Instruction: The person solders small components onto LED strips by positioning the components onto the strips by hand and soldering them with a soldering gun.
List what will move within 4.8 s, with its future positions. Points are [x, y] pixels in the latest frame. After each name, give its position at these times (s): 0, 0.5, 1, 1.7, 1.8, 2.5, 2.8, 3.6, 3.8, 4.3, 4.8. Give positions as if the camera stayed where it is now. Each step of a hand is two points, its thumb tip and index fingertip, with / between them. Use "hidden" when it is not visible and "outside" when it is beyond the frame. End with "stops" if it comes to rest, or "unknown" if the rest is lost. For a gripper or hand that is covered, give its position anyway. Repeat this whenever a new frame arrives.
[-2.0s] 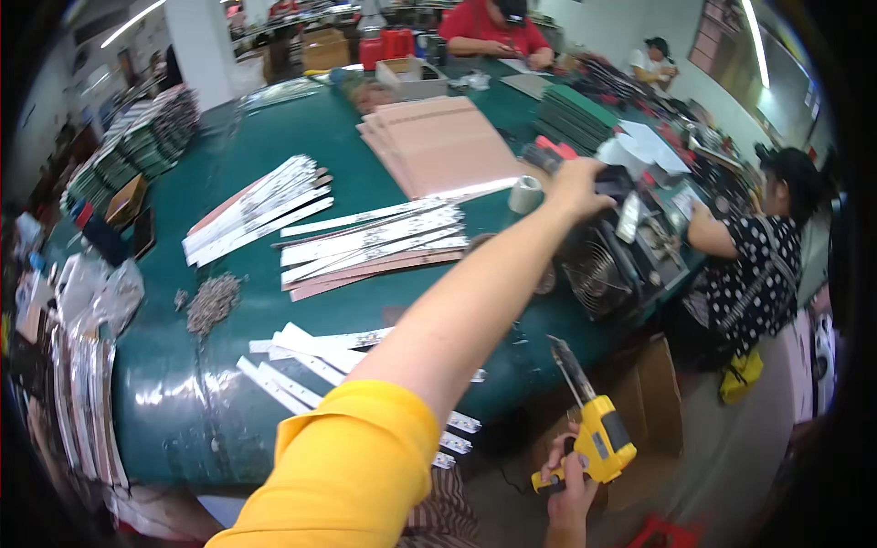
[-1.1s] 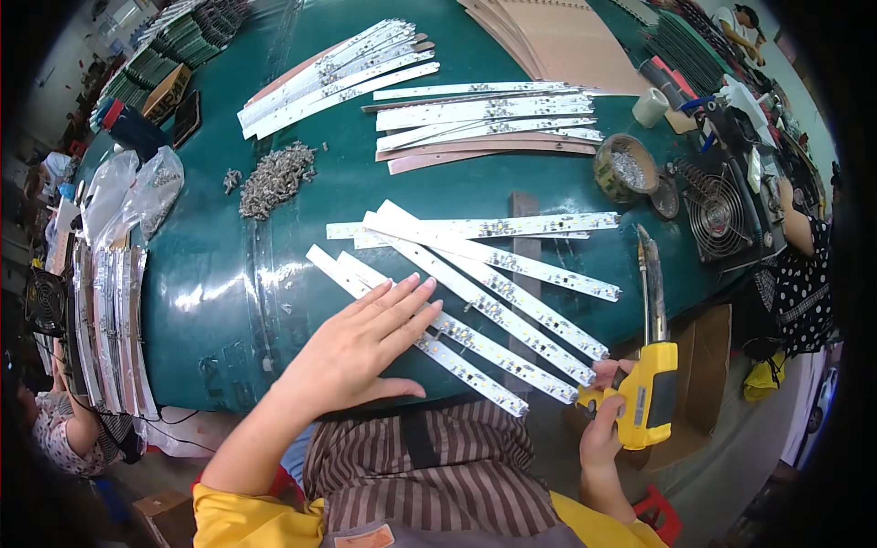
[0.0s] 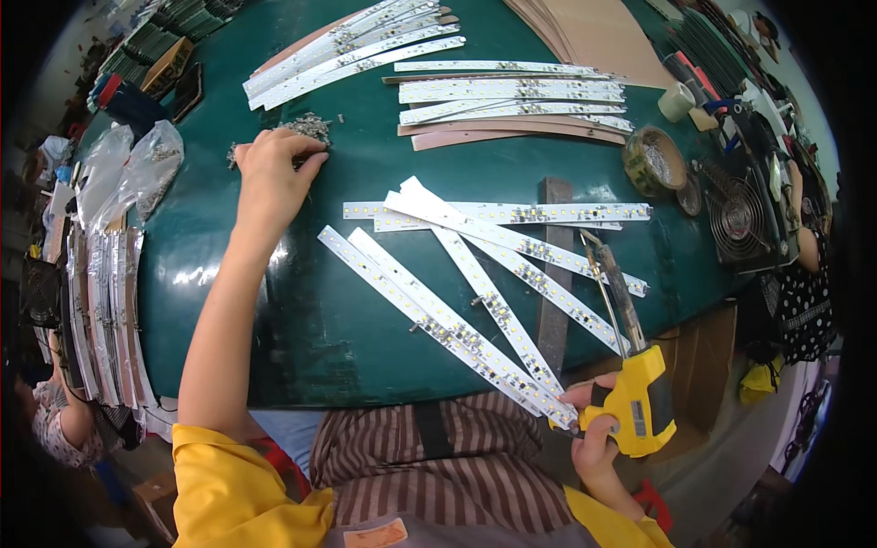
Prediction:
yellow soldering gun: [639, 395] [659, 379] [665, 372] [647, 387] [646, 388] [642, 391] [629, 394] [623, 395] [633, 393] [633, 391] [641, 381]
small gray electronic component: hidden hidden [337, 178] [510, 282] stops
left hand: [318, 158]/[316, 149] [314, 150]/[311, 149] [333, 188]/[329, 170] [500, 293]/[501, 281] [497, 286]/[504, 274] [497, 290]/[497, 282] stops
right hand: [605, 420]/[596, 374] [627, 401]/[621, 362] [634, 392]/[627, 355] [612, 418]/[619, 356] [611, 422]/[615, 360] [596, 419]/[598, 379] [591, 417]/[587, 400] [585, 414]/[587, 399] [591, 418]/[590, 393] [582, 418]/[590, 394] [609, 406]/[602, 390]

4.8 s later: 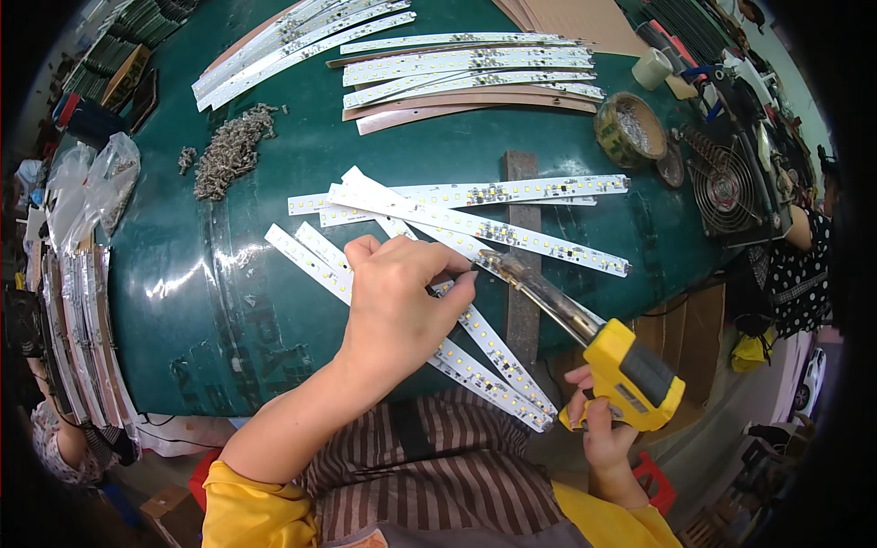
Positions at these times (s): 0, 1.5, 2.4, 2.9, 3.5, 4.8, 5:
yellow soldering gun: [628, 370] [630, 375] [618, 389] [621, 388] [606, 387] [617, 380] [622, 372]
white LED strip: [488, 256] [451, 281] stops
small gray electronic component: [473, 270] [430, 282] stops
left hand: [465, 278]/[460, 273] [427, 317]/[421, 294] [412, 298]/[413, 286] stops
right hand: [593, 398]/[586, 380] [547, 395]/[587, 353] [535, 401]/[549, 378] [533, 408]/[558, 370] [564, 422]/[557, 397] [537, 398]/[567, 364] [542, 394]/[571, 355]

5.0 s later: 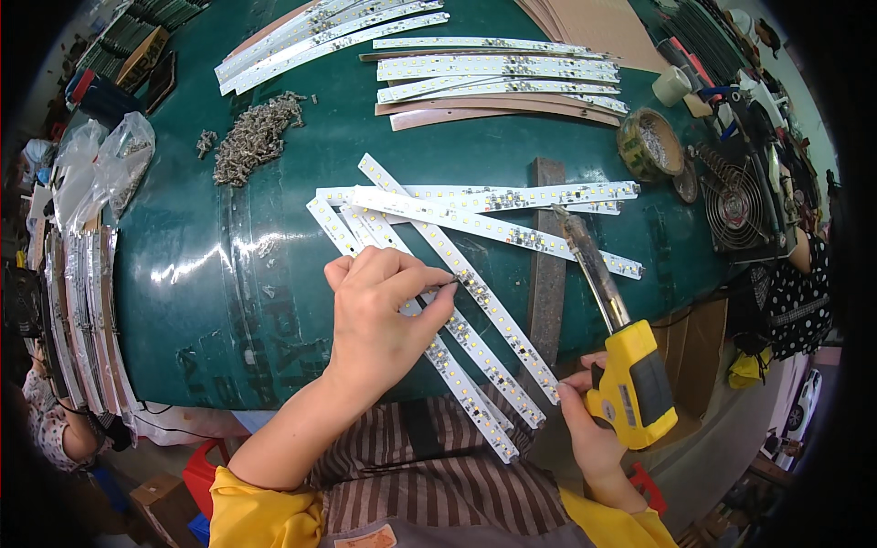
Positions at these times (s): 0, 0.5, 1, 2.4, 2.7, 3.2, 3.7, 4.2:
yellow soldering gun: [633, 378] [731, 307] [740, 231] [651, 401] [656, 396] [628, 414] [611, 417] [658, 383]
white LED strip: [470, 279] [462, 283] [462, 283] [474, 281] [462, 279] [441, 283] [439, 287] [444, 292]
left hand: [441, 294]/[441, 284] [432, 296]/[432, 283] [436, 295]/[435, 284] [445, 297]/[441, 282] [427, 298]/[423, 280] [268, 173]/[266, 160] [270, 161]/[269, 154] [289, 167]/[282, 161]
right hand: [555, 398]/[585, 360] [686, 320]/[705, 296] [721, 236]/[708, 239] [559, 408]/[606, 382] [562, 408]/[613, 375] [535, 422]/[582, 387] [526, 423]/[570, 392] [582, 388]/[621, 358]

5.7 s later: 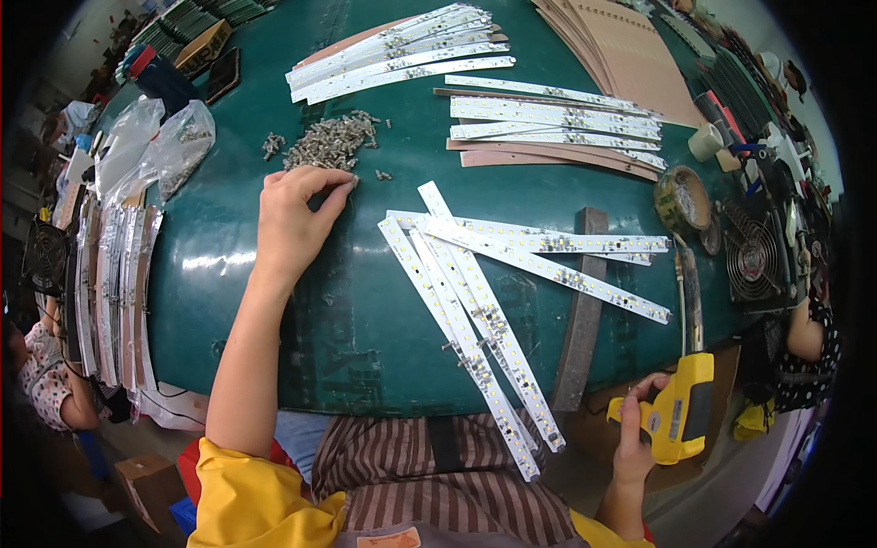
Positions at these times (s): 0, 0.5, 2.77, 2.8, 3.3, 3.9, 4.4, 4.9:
yellow soldering gun: [682, 401] [686, 398] [663, 401] [662, 401] [658, 408] [642, 412] [637, 405] [644, 399]
small gray electronic component: [355, 178] [437, 225] [549, 284] stops
left hand: [344, 186]/[343, 176] [422, 238]/[431, 223] [533, 299]/[539, 283] [533, 297]/[539, 282] [532, 290]/[533, 276] [533, 292]/[538, 282] [531, 295]/[535, 282] [533, 295]/[534, 290]
right hand: [625, 405]/[653, 380] [615, 409]/[653, 378] [616, 424]/[624, 391] [619, 426]/[627, 390] [610, 433]/[625, 392] [599, 431]/[608, 400] [600, 424]/[613, 393] [604, 423]/[609, 401]

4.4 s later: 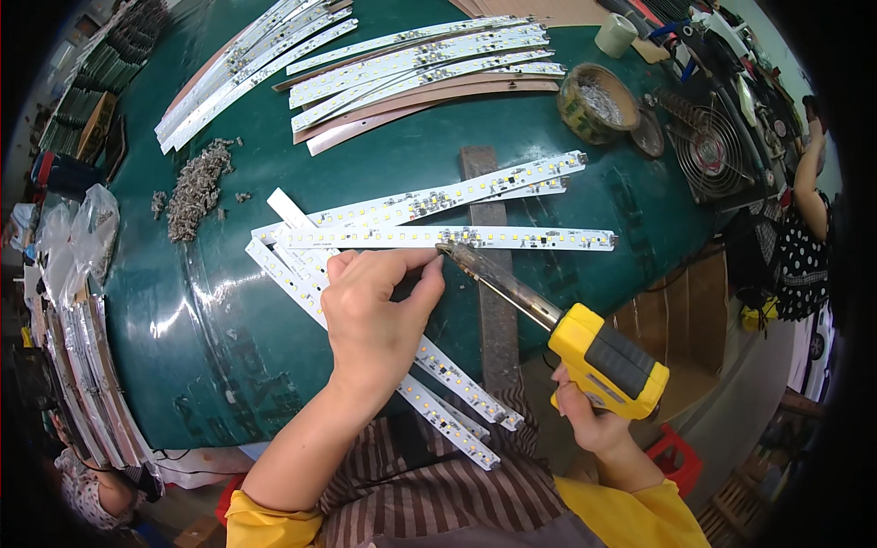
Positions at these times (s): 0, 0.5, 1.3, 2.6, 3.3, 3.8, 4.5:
yellow soldering gun: [604, 356] [611, 348] [634, 345] [640, 291] [582, 398] [675, 344] [723, 285]
white LED strip: [449, 237] [449, 237] [449, 237] [427, 257] [403, 307] [401, 319] [401, 319]
white LED strip: [428, 201] [428, 201] [428, 201] [428, 201] [428, 201] [426, 210] [441, 220]
small gray electronic component: [441, 252] [440, 252] [441, 254] [414, 269] hidden hidden hidden
left hand: [430, 268]/[427, 253] [431, 268]/[426, 263] [434, 266]/[430, 261] [313, 290]/[306, 280] [364, 247]/[352, 205] [378, 245]/[395, 221] [405, 258]/[425, 228]
right hand: [565, 386]/[569, 350] [568, 386]/[569, 358] [588, 382]/[584, 350] [582, 320]/[609, 282] [503, 426]/[551, 376] [592, 372]/[631, 324] [651, 298]/[685, 266]

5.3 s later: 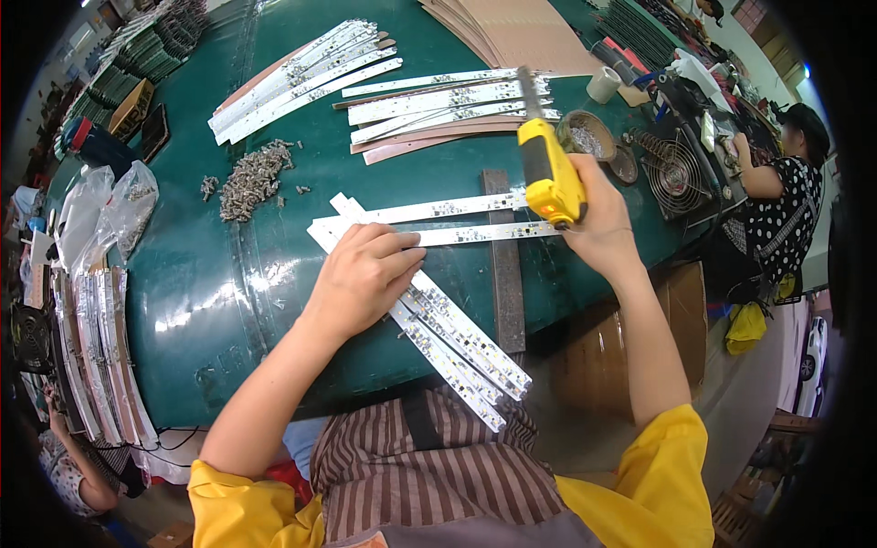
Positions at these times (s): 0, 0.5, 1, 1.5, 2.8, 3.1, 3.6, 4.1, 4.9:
yellow soldering gun: [548, 170] [587, 203] [571, 195] [590, 246] [590, 301] [459, 343] [527, 321] [588, 250] [653, 247]
white LED strip: [415, 333] [415, 333] [415, 333] [385, 336] [372, 334] [371, 321] [353, 344] [154, 381] [159, 375]
white LED strip: hidden hidden hidden [391, 334] [383, 324] [383, 312] [374, 326] [170, 365] [167, 371]
white LED strip: [426, 312] [426, 312] [426, 312] [404, 312] [393, 302] [379, 293] [381, 316] [182, 356] [173, 368]
white LED strip: [433, 306] [433, 306] [433, 306] [401, 295] [392, 287] [382, 281] [386, 308] [187, 351] [176, 363]
white LED strip: [440, 300] [440, 300] [440, 300] [404, 291] [396, 282] [388, 275] [393, 303] [191, 347] [180, 361]
white LED strip: [445, 208] [441, 207] [452, 222] [483, 213] stops
left hand: [413, 271]/[421, 255] [401, 293]/[406, 262] [392, 276]/[398, 251] [356, 265]/[360, 244] [438, 365]/[466, 357] [441, 350]/[469, 348] [469, 376]/[477, 369] [245, 423]/[248, 407] [158, 431]/[160, 464]
right hand: [561, 213]/[565, 164] [565, 230]/[577, 188] [556, 233]/[570, 193] [573, 275]/[593, 238] [533, 355]/[559, 306] [489, 364]/[477, 317] [494, 385]/[510, 321] [543, 324]/[556, 275] [610, 290]/[627, 246]

